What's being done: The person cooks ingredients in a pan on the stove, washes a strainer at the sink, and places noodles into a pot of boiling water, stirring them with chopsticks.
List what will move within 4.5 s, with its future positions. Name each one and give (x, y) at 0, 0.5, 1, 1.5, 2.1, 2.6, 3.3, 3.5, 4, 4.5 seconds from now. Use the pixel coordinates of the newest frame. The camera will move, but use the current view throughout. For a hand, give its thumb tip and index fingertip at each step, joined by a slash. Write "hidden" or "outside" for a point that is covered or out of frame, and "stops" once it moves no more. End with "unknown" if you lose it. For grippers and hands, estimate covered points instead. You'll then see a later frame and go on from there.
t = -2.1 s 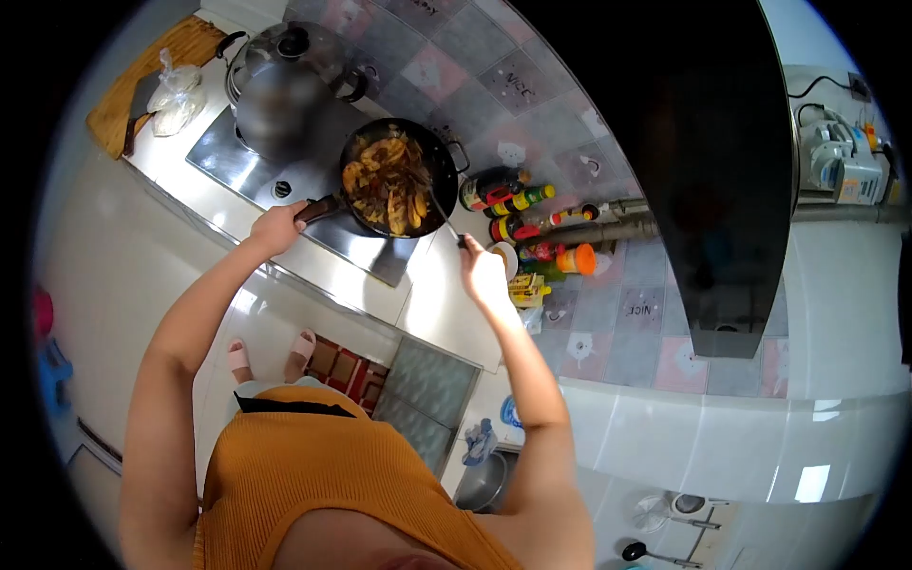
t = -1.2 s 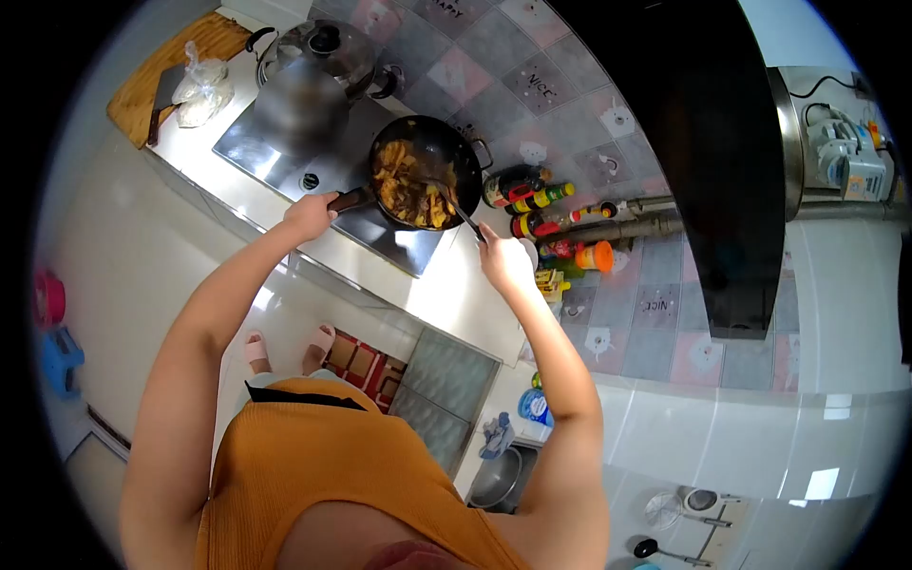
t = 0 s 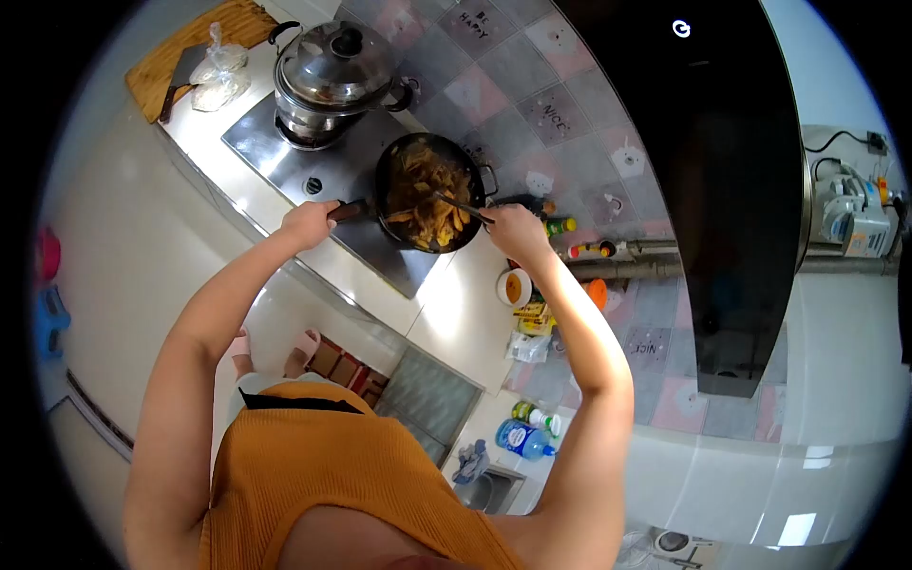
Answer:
metal spatula with black handle: (462, 207) (466, 225) (470, 245) (451, 247) (454, 224) (461, 222) (430, 244) (426, 246) (426, 245) (414, 232)
right hand: (497, 225)/(488, 218) (441, 144)/(448, 147) (484, 278)/(489, 265) (459, 270)/(460, 261) (470, 255)/(473, 243) (481, 249)/(484, 240) (437, 290)/(449, 273) (435, 289)/(440, 271) (428, 291)/(438, 276) (409, 287)/(428, 272)

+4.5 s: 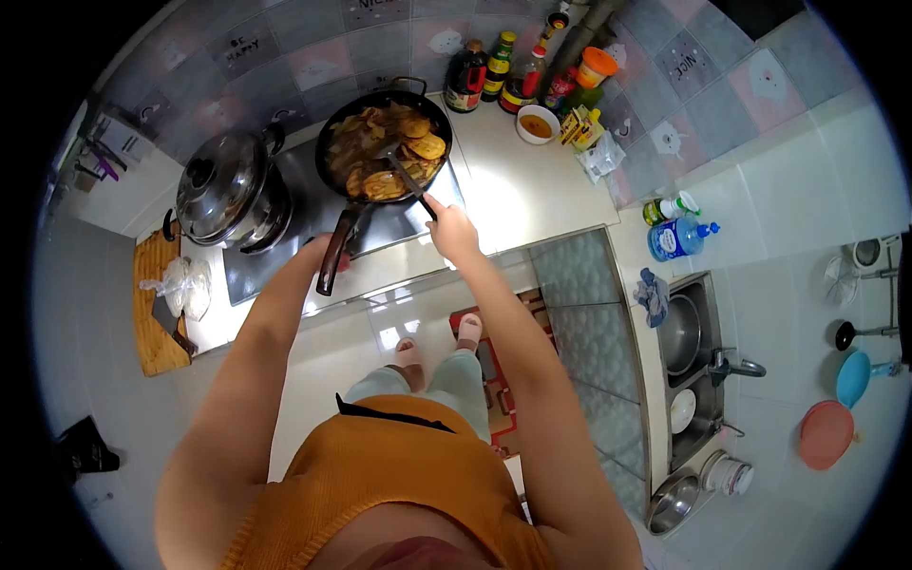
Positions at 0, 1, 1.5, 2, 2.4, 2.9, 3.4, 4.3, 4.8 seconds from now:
metal spatula with black handle: (410, 181) (407, 202) hidden hidden hidden hidden hidden hidden hidden
blue-gray dishcloth: (651, 296) (651, 296) (651, 296) (651, 296) (652, 295) (644, 301) (667, 457) (597, 225) (570, 185)
left hand: (346, 235)/(347, 249) (324, 244)/(318, 240) (454, 364)/(451, 362) (644, 356)/(662, 326) (658, 310)/(668, 297) (653, 323)/(659, 309) (665, 467)/(668, 463) (602, 232)/(609, 228) (591, 192)/(587, 182)
right hand: (432, 223)/(432, 197) (542, 407)/(561, 394) (610, 450)/(617, 443) (637, 443)/(643, 438) (657, 427)/(658, 423) (663, 428)/(660, 426) (659, 485)/(657, 483) (667, 381)/(665, 376) (706, 349)/(709, 344)

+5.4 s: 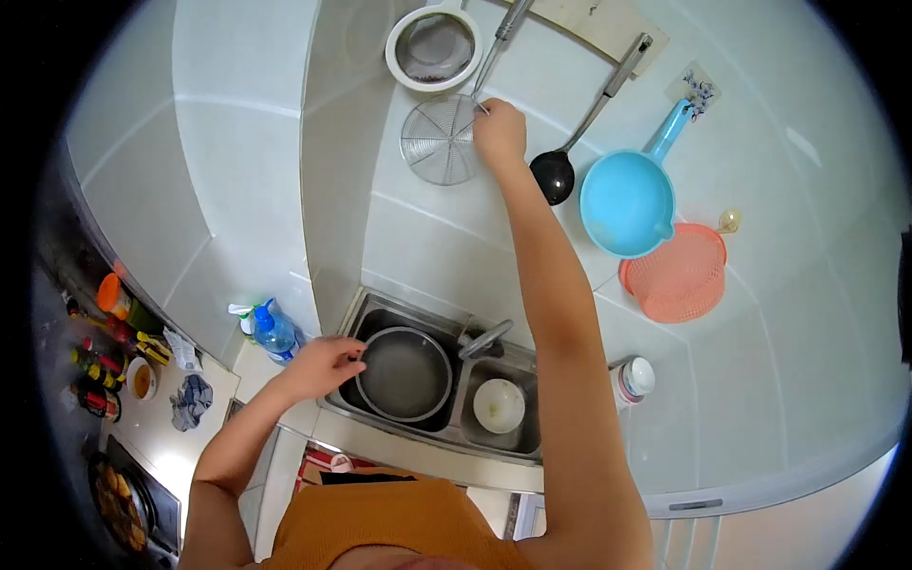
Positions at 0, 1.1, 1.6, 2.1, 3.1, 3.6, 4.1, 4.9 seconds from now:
wire skimmer strainer: (445, 138) (448, 418) (402, 372) (427, 375) (437, 374) (414, 373) (412, 370) (418, 383)
left hand: (358, 369)/(360, 350) (423, 412)/(442, 392) (417, 378)/(426, 383) (447, 372)/(447, 376) (438, 354)/(441, 363) (418, 374)/(425, 378) stops
right hand: (479, 116)/(486, 111) (438, 402)/(426, 400) (455, 322)/(459, 332) (458, 321)/(459, 326) (444, 375)/(440, 369) (409, 373)/(407, 369) (428, 373)/(422, 373) (429, 364)/(421, 375)

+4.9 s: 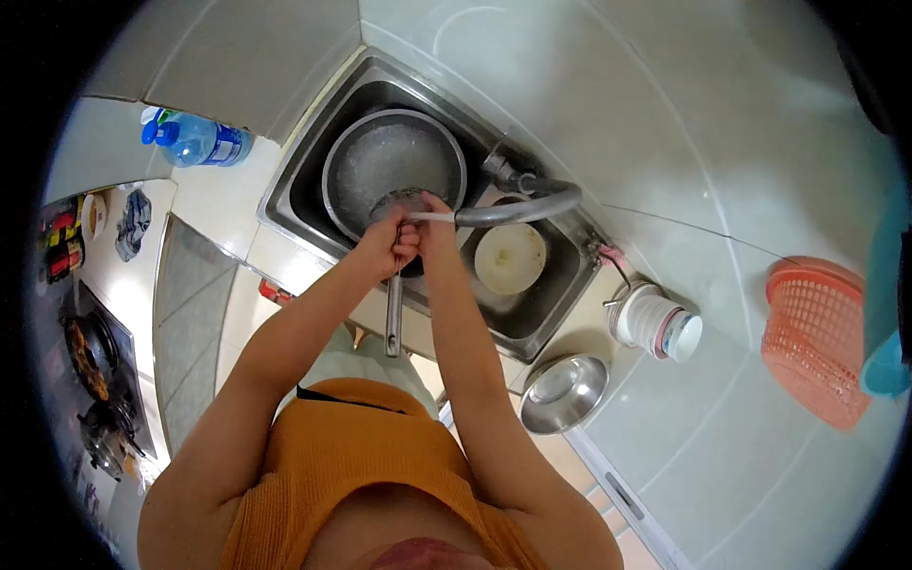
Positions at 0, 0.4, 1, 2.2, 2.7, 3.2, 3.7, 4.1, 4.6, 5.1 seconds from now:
wire skimmer strainer: (403, 208) (402, 178) (375, 166) (352, 296) (260, 399) (231, 507) (215, 547) (165, 522) (131, 481) hidden
left hand: (400, 205)/(402, 223) (391, 207)/(386, 221) (403, 181)/(415, 185) (362, 307)/(326, 269) (261, 472)/(242, 458) (241, 527)/(240, 516) (229, 533)/(229, 530) (185, 515)/(182, 514) (156, 487)/(155, 485) (114, 495)/(105, 494)
right hand: (426, 189)/(410, 200) (403, 182)/(399, 190) (431, 188)/(447, 167) (439, 334)/(443, 312) (379, 436)/(381, 414) (236, 507)/(217, 501) (211, 517)/(198, 511) (188, 496)/(180, 482) (207, 515)/(204, 503) (207, 501)/(208, 488)

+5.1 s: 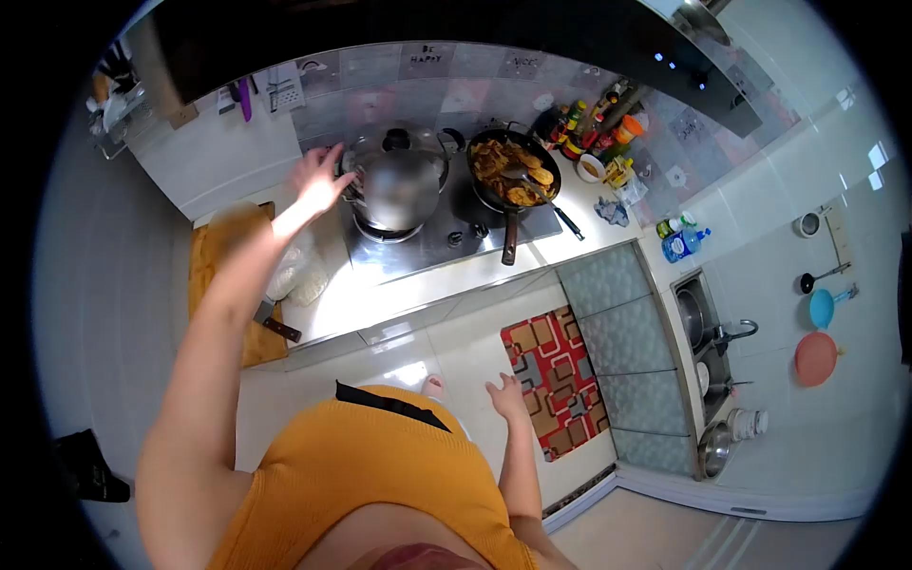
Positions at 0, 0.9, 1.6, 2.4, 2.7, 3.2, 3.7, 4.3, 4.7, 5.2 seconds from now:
steel pot lid with black knob: (395, 161) (396, 163) (385, 120) (178, 342) (198, 317) (212, 306) stops
clear plastic bag: (296, 271) (296, 271) (296, 271) (296, 271) (284, 271) (284, 270) (273, 264) (322, 288) (366, 285) (374, 289)
bundle of white noodles: hidden hidden hidden hidden (268, 277) (265, 272) (251, 270) (310, 301) (370, 288) (382, 292)
left hand: (343, 177)/(333, 146) (398, 145)/(387, 135) (394, 93)/(380, 84) (165, 329)/(161, 319) (184, 313)/(182, 302) (224, 284)/(219, 273) (246, 244)/(248, 242) (307, 267)/(312, 262) (341, 276)/(346, 278) (355, 299)/(353, 295)
right hand: (486, 384)/(503, 374) (531, 372)/(538, 362) (529, 355)/(538, 346) (349, 324)/(353, 304) (285, 269)/(283, 251) (268, 253)/(271, 250) (273, 220)/(284, 199) (325, 270)/(330, 264) (409, 259)/(403, 261) (401, 268)/(400, 265)

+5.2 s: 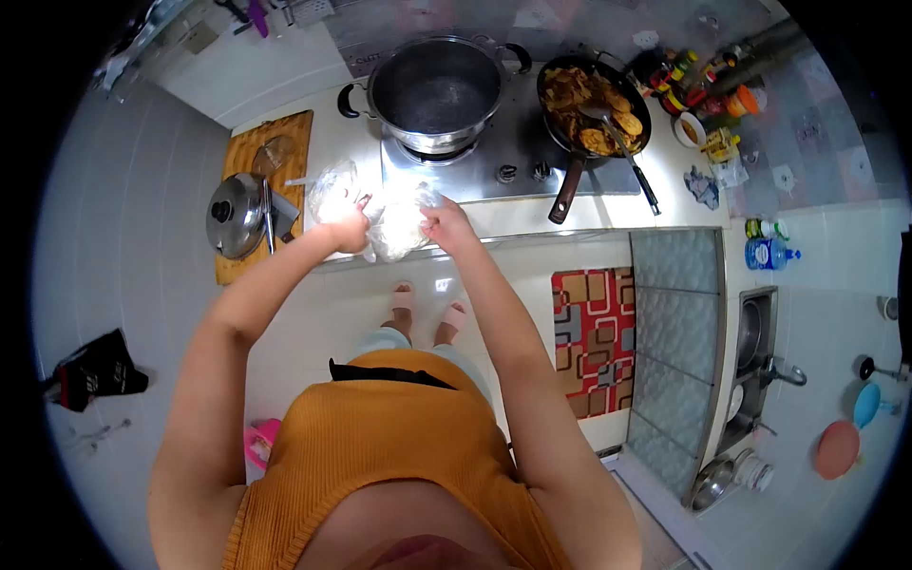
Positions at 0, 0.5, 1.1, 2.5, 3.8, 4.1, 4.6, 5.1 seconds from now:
clear plastic bag: (399, 218) (420, 242) (393, 225) (471, 154) (460, 54) (434, 57) (423, 75) (450, 51)
bundle of white noodles: (398, 228) (419, 242) (394, 224) (419, 41) hidden hidden hidden hidden
left hand: (363, 233)/(364, 227) (403, 245)/(411, 215) (396, 219)/(373, 195) (405, 26)/(404, 27) (441, 26)/(445, 19) (429, 23)/(438, 18) (413, 34)/(411, 29) (441, 62)/(438, 42)
right hand: (424, 203)/(426, 198) (442, 237)/(448, 237) (420, 202)/(399, 196) (501, 177)/(500, 176) (392, 58)/(423, 21) (465, 87)/(489, 80) (456, 57)/(461, 59) (468, 56)/(463, 55)

